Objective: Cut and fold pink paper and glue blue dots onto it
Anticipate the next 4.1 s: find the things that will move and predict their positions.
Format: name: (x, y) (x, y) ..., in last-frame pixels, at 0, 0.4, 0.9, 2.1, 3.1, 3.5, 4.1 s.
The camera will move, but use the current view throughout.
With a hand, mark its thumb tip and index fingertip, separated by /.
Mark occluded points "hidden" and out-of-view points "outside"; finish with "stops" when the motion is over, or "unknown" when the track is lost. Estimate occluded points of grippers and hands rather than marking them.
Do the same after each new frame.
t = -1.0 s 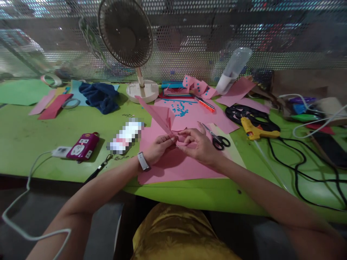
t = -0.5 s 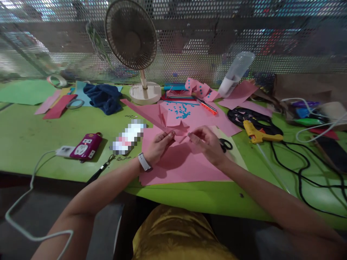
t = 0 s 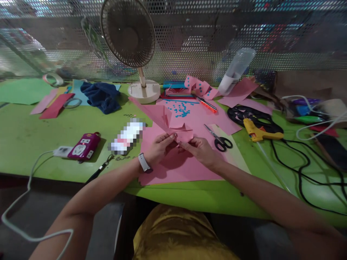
folded pink paper cutout: (165, 121) (167, 121) (165, 121) (168, 124) (168, 125) (171, 125) (183, 134)
left hand: (177, 136)/(176, 139) (178, 136)/(177, 139) (177, 135)/(176, 139) (186, 148)/(184, 147) (187, 150)/(185, 148) (187, 155)/(185, 155) (165, 123)/(164, 128)
right hand: (179, 145)/(179, 148) (181, 143)/(181, 147) (186, 139)/(190, 149) (185, 141)/(193, 150) (183, 144)/(186, 150) (191, 138)/(192, 152) (199, 128)/(204, 135)

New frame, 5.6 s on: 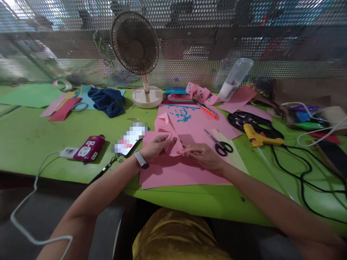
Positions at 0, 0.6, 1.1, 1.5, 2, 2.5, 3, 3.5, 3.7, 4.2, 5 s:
left hand: (177, 138)/(175, 144) (177, 137)/(178, 141) (178, 137)/(172, 144) (177, 139)/(174, 146) (177, 138)/(177, 143) (181, 141)/(180, 144) (181, 142)/(179, 144) (183, 145)/(180, 147) (183, 144)/(178, 147) (182, 142)/(175, 150) (181, 142)/(176, 149)
right hand: (184, 156)/(178, 155) (185, 150)/(182, 154) (185, 147)/(185, 151) (185, 145)/(187, 150) (186, 142)/(189, 150) (187, 142)/(190, 149) (186, 142)/(190, 150) (185, 143)/(189, 149) stops

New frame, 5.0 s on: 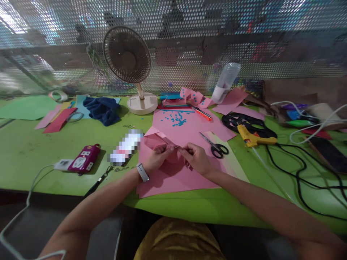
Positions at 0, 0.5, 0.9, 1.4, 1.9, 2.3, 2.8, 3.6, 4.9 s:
folded pink paper cutout: (163, 144) (165, 143) (165, 143) (163, 141) (163, 141) (174, 176) (173, 189) (174, 179) (177, 136)
left hand: (176, 147)/(173, 154) (174, 144)/(172, 152) (174, 144)/(170, 153) (172, 143)/(171, 150) (171, 142)/(172, 145) (175, 143)/(179, 152) (184, 162)/(175, 170) (177, 151)/(170, 161) (163, 139)/(162, 129)
right hand: (178, 150)/(183, 155) (178, 149)/(182, 157) (178, 150)/(183, 158) (175, 153)/(179, 160) (176, 151)/(179, 157) (188, 153)/(196, 158) (180, 172)/(188, 173) (181, 157)/(183, 161) (200, 128)/(196, 137)

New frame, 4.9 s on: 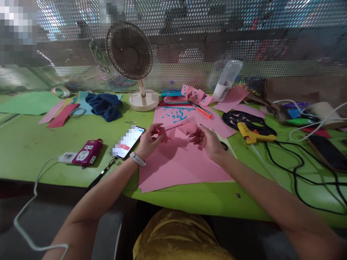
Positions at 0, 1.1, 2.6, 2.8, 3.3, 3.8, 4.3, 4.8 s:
folded pink paper cutout: (178, 131) (179, 124) (174, 136) stops
left hand: (164, 134)/(163, 125) (156, 127)/(157, 123) (158, 133)/(158, 132) (156, 133)/(157, 129) (156, 133)/(155, 132) (157, 133)/(155, 134) (157, 134)/(155, 134) (159, 129)/(159, 129)
right hand: (200, 124)/(196, 133) (198, 131)/(192, 125) (193, 139)/(185, 134) (193, 139)/(185, 134) (196, 135)/(194, 133) (198, 134)/(198, 137) (197, 135)/(197, 138) (197, 133)/(195, 131)

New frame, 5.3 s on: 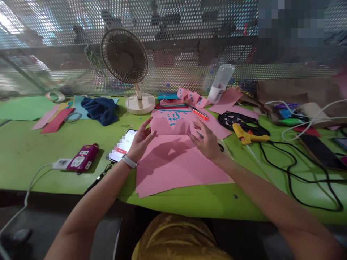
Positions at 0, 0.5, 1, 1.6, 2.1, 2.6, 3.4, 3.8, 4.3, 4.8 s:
folded pink paper cutout: (172, 127) (172, 131) (174, 132) (176, 134) (184, 168) (183, 168) (182, 169) (179, 169) (180, 172) (180, 170)
left hand: (155, 132)/(152, 118) (158, 136)/(154, 118) (157, 135)/(154, 119) (156, 134)/(155, 119) (168, 148)/(172, 131) (166, 145)/(175, 142) (172, 148)/(176, 145) (172, 148)/(175, 145) (174, 151)/(178, 149) (173, 148)/(177, 148)
right hand: (189, 135)/(194, 119) (187, 140)/(194, 118) (190, 134)/(191, 125) (190, 134)/(192, 134) (182, 147)/(186, 155) (179, 150)/(184, 155) (178, 151)/(186, 156) (177, 152)/(187, 157) (178, 149)/(182, 152) (181, 143)/(185, 148)

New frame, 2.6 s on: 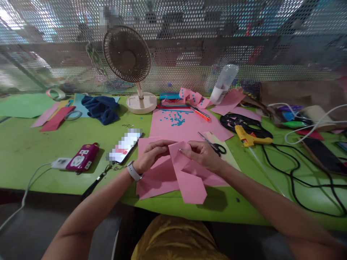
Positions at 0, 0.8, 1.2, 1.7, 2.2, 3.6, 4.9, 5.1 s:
folded pink paper cutout: (185, 170) (184, 171) (181, 171) (182, 175) (182, 172) (182, 155) (181, 133) (178, 134)
left hand: (168, 146)/(177, 143) (174, 150)/(178, 146) (174, 150)/(177, 147) (177, 153)/(180, 151) (175, 150)/(179, 150) (162, 139)/(169, 156) (167, 141)/(163, 129) (161, 137)/(160, 127)
right hand: (181, 152)/(187, 157) (180, 153)/(188, 158) (179, 154)/(189, 159) (181, 150)/(185, 153) (183, 145)/(188, 150) (189, 142)/(184, 137) (190, 134)/(193, 139) (192, 134)/(195, 136)

